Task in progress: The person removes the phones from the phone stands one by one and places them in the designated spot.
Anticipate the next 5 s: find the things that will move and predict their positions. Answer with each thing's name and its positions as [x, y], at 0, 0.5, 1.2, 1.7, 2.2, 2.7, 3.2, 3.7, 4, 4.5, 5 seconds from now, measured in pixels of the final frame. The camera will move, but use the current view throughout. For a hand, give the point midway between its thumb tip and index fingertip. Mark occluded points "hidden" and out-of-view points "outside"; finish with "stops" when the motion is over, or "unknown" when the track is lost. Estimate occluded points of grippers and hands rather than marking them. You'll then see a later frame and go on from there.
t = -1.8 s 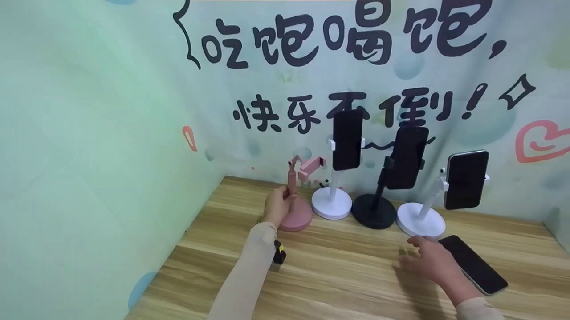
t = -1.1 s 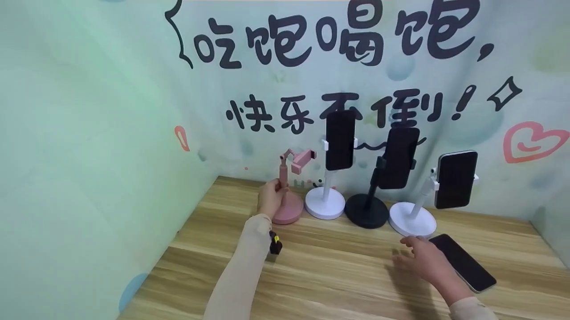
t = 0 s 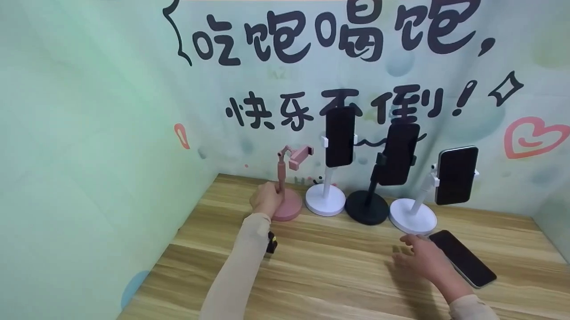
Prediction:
white phone stand: [328, 184] [328, 184] [328, 184] [328, 184] [328, 184] [328, 184] [328, 184] [328, 185] [328, 187] [328, 189] [327, 196]
black smartphone: [339, 137] [339, 137] [339, 137] [339, 137] [339, 137] [339, 137] [339, 137] [340, 139] [341, 141] [347, 139] [347, 151]
left hand: [281, 188] [290, 190] [304, 192] [311, 190] [315, 185] [320, 180] [325, 173] [327, 172] [328, 173] [329, 174] [328, 185]
right hand: [396, 242] [394, 242] [389, 240] [384, 239] stops

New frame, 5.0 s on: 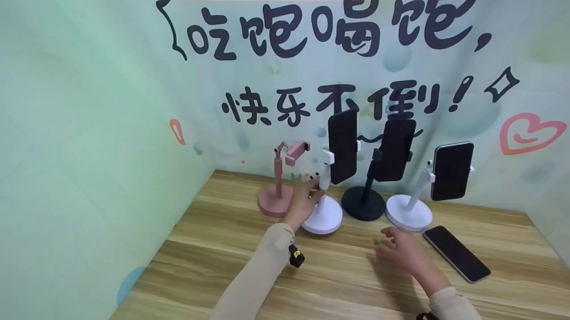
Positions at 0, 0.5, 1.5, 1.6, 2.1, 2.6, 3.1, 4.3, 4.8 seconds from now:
white phone stand: [323, 192] [321, 197] [316, 198] stops
black smartphone: [343, 147] [342, 157] [332, 155] stops
left hand: [324, 181] [321, 189] [315, 190] [315, 190] [313, 189] [312, 179] [312, 172] [317, 163] [322, 160]
right hand: [377, 234] [377, 233] [375, 233] [375, 233] [373, 233] [372, 231] [369, 230] [365, 215] [358, 203]

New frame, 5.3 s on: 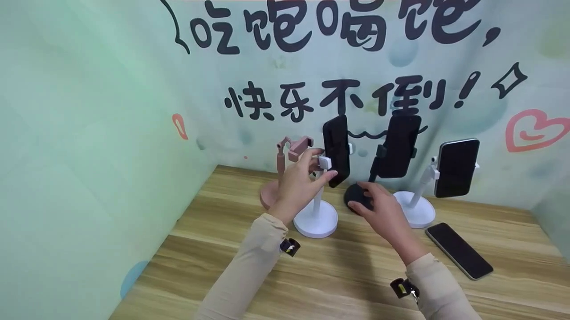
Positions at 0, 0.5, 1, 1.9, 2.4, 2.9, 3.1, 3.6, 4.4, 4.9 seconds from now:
right hand: [352, 186] [349, 167] [340, 162] [337, 159] [336, 159] [336, 159] [337, 159] [337, 159] [333, 159] [334, 164]

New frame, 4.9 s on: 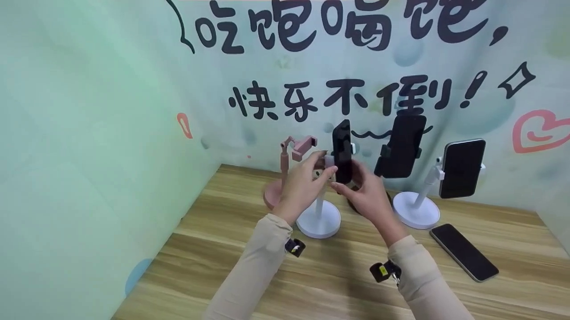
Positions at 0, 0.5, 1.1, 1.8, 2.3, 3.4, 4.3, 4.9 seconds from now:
black smartphone: [343, 152] [348, 153] [349, 155] [352, 156] [352, 157] [357, 161] [360, 166] [362, 173]
left hand: [330, 153] [326, 156] [317, 167] [318, 184] [321, 188] stops
right hand: [338, 164] [342, 165] [344, 166] [347, 168] [347, 169] [352, 173] [356, 178] [359, 184]

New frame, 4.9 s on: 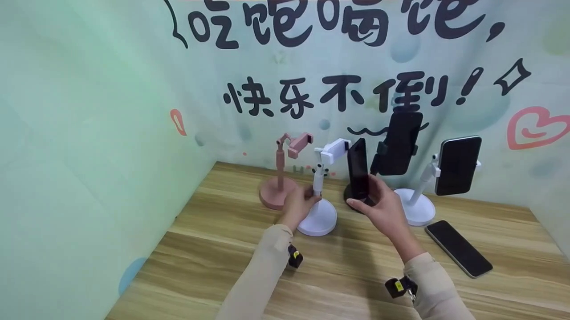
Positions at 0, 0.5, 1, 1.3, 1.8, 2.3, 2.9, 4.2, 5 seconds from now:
black smartphone: [358, 170] [356, 179] [356, 188] [355, 198] [364, 210] [379, 221] [397, 228] [429, 251] [431, 253]
right hand: [355, 181] [356, 189] [359, 198] [360, 207] [366, 217] [378, 225] [402, 240] [437, 266] [442, 266]

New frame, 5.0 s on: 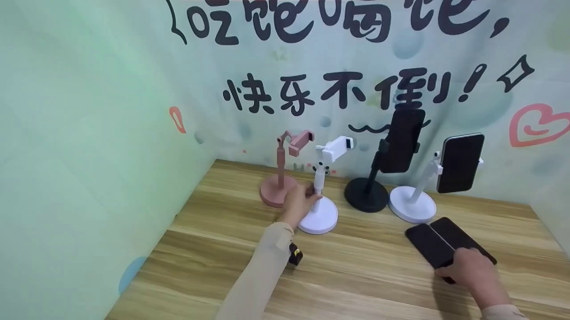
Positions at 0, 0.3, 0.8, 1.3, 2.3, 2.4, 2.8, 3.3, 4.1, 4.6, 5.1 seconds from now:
right hand: [443, 264] [444, 264] [443, 259] [440, 257] [433, 252] [433, 252] [428, 250] [424, 249] [418, 248] [415, 251] [413, 249]

